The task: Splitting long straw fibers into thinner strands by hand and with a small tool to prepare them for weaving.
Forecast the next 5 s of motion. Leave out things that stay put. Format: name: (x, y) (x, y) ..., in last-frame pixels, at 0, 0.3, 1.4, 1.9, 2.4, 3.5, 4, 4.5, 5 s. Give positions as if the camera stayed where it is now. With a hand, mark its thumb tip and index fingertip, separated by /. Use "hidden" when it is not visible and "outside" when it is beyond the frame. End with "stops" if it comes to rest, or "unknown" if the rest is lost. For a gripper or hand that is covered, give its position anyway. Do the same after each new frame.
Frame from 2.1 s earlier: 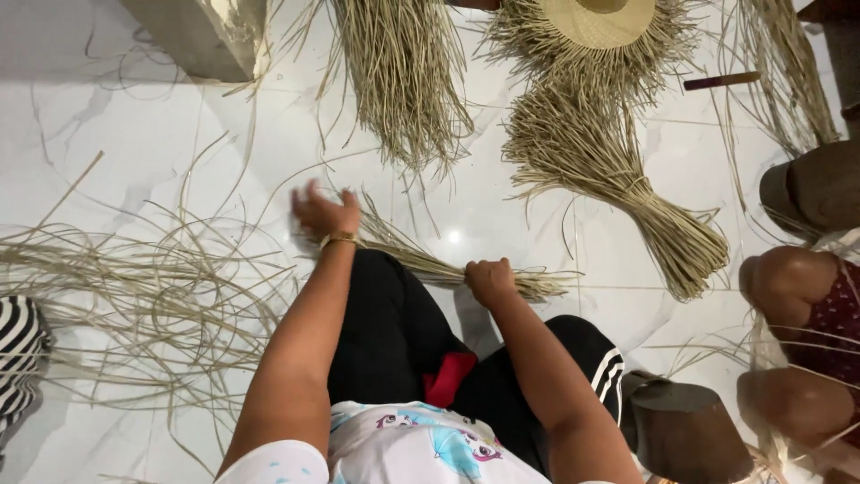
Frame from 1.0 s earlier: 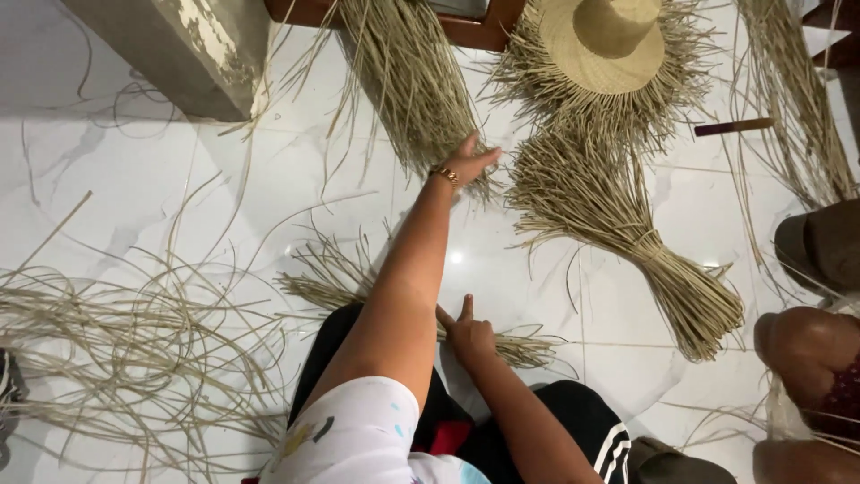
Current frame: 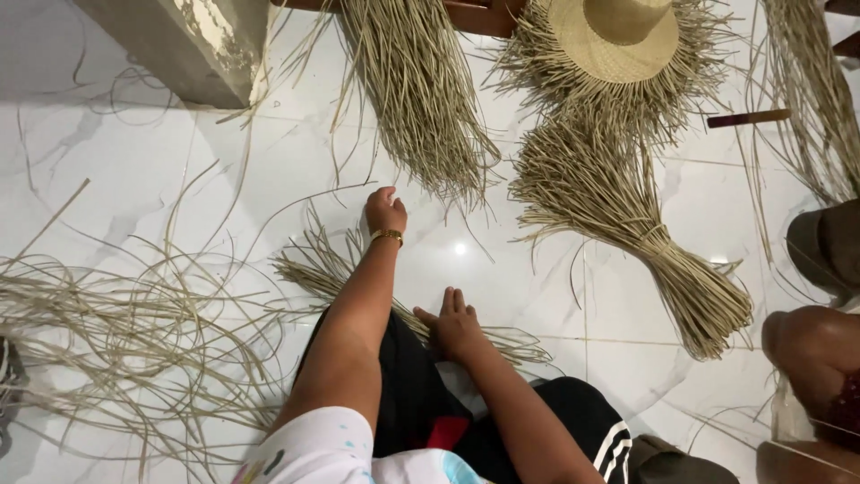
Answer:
left hand: (396, 201)/(393, 190) (398, 182)/(388, 173) (404, 198)/(405, 187) (402, 180)/(407, 171) (440, 179)/(448, 177) (424, 171)/(417, 186) (438, 181)/(419, 182) (425, 182)/(421, 185) (434, 176)/(427, 182)

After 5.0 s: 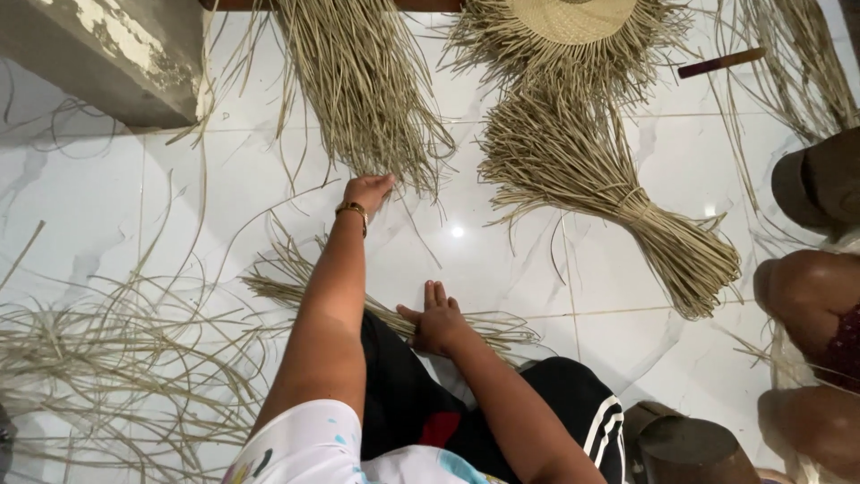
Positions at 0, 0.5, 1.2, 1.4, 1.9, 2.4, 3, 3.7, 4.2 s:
single straw strand: (399, 195) (422, 250) (485, 357) (461, 330) (464, 358) (463, 386) (450, 384) (443, 358) (419, 355)
left hand: (395, 177)/(391, 184) (403, 225)/(414, 220) (488, 359)/(488, 338) (445, 337)/(443, 337) (460, 362)/(454, 362) (459, 396)/(428, 408) (367, 436)/(329, 454) (442, 368)/(432, 369) (354, 304)/(364, 302)
right hand: (408, 342)/(400, 307) (425, 286)/(423, 276) (515, 349)/(505, 364) (677, 384)/(670, 366) (472, 377)/(462, 364) (477, 371)/(476, 369) (705, 310)/(707, 304) (448, 376)/(446, 366) (480, 411)/(467, 418)

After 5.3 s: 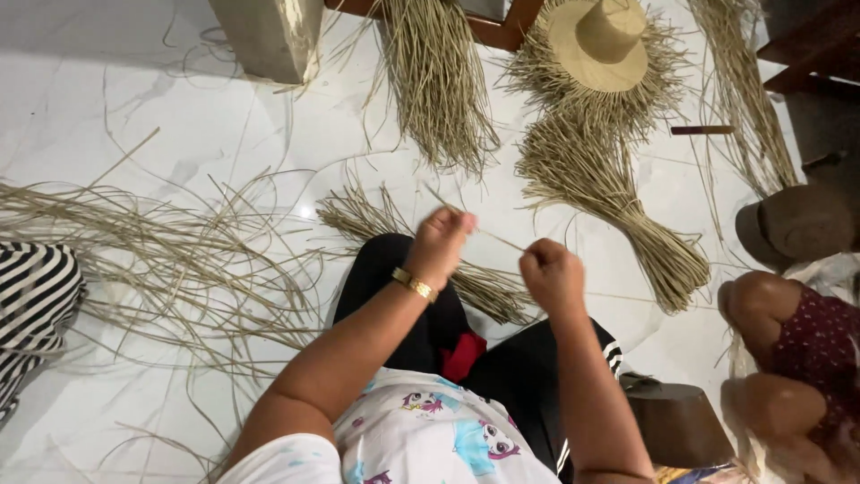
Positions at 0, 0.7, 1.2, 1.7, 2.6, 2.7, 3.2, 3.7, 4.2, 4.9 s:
single straw strand: (494, 238) (483, 241) (450, 244) (447, 248) (437, 260) hidden hidden hidden hidden hidden
single straw strand: hidden hidden hidden hidden hidden hidden (394, 218) (432, 231) (518, 279) (470, 293)
left hand: (468, 218)/(467, 230) (479, 234)/(470, 240) (352, 177)/(350, 177) (325, 175)/(330, 171) (363, 192)/(337, 182) (389, 195)/(378, 185) (430, 206)/(420, 207) (477, 239)/(477, 239) (506, 283)/(509, 281) (468, 293)/(467, 293)
right hand: (531, 262)/(527, 261) (495, 258)/(489, 243) (546, 307)/(537, 313) (564, 315)/(557, 313) (523, 306)/(527, 300) (525, 309)/(525, 305) (521, 305)/(522, 307) (528, 290)/(525, 292) (565, 285)/(548, 294) (552, 287)/(540, 279)

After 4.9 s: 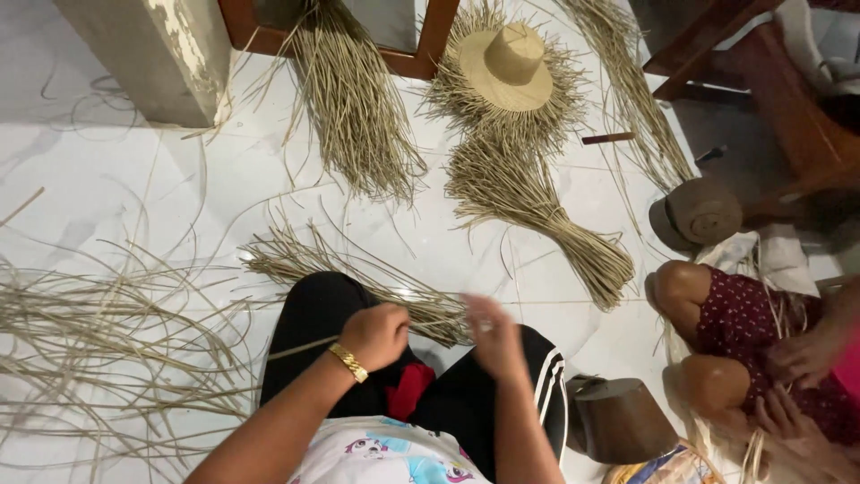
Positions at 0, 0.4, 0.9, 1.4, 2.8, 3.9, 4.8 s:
single straw strand: (403, 328) (417, 335) (437, 332) (413, 340) (422, 274) (444, 305) (434, 303)
left hand: (401, 329)/(400, 329) (415, 340)/(398, 348) (398, 356)/(369, 370) (310, 357)/(277, 368) (316, 259)/(319, 257) (440, 298)/(436, 312) (211, 260)/(214, 258)
right hand: (479, 310)/(468, 303) (424, 335)/(422, 336) (531, 282)/(530, 279) (631, 297)/(636, 292) (548, 303)/(547, 315) (460, 316)/(450, 310) (691, 325)/(678, 319)

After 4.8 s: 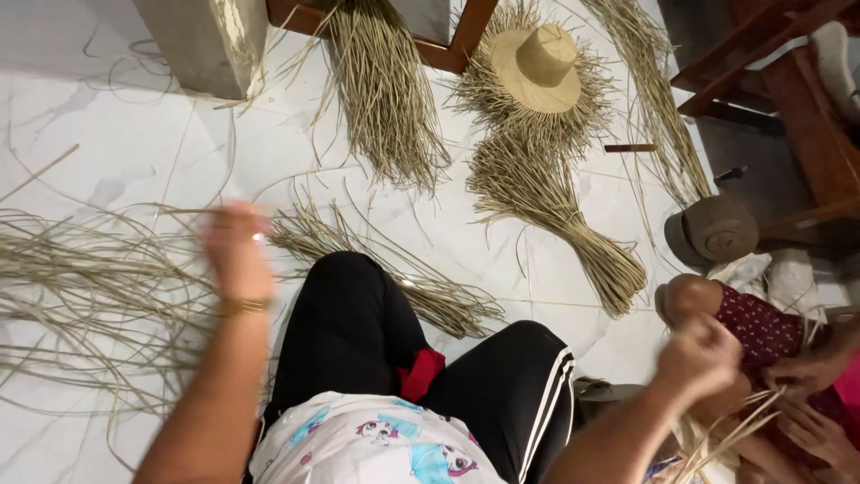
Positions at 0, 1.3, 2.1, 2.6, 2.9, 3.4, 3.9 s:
single straw strand: (457, 280) (448, 300) (410, 264) (412, 259) (409, 253) (398, 258) hidden
left hand: (246, 213)/(250, 212) (451, 292)/(448, 294) (287, 193)/(280, 197) (265, 187)/(261, 192) (259, 186)/(256, 190) (274, 199)/(259, 203) (371, 223)/(363, 205)
right hand: (704, 328)/(692, 322) (455, 311)/(448, 314) (523, 322)/(518, 323) (562, 321)/(556, 329) (547, 310)/(544, 319) (502, 310)/(504, 302) (487, 324)/(487, 320)

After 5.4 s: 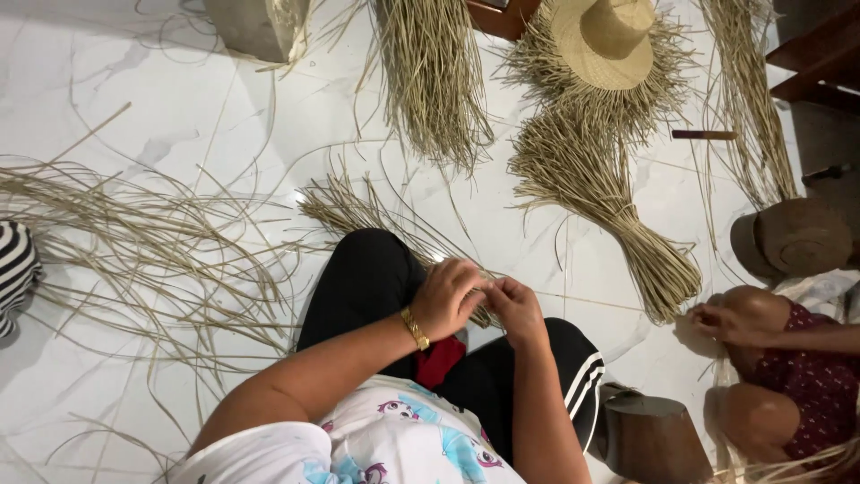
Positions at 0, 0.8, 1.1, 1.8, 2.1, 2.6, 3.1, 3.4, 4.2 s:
single straw strand: (485, 282) (503, 280) (512, 253) (481, 271) (488, 274) (525, 352) (539, 291) (503, 253) (467, 246)
left hand: (484, 295)/(486, 290) (483, 240)/(485, 243) (441, 201)/(449, 204) (448, 272)/(443, 277) (475, 278)/(471, 281) (402, 199)/(406, 202) (422, 187)/(414, 179) (498, 247)/(500, 249) (432, 183)/(434, 178)
right hand: (488, 284)/(483, 289) (542, 322)/(533, 321) (635, 372)/(632, 374) (582, 285)/(581, 275) (495, 283)/(491, 287) (638, 320)/(637, 319) (619, 274)/(627, 271) (509, 278)/(509, 277) (510, 313)/(498, 319)

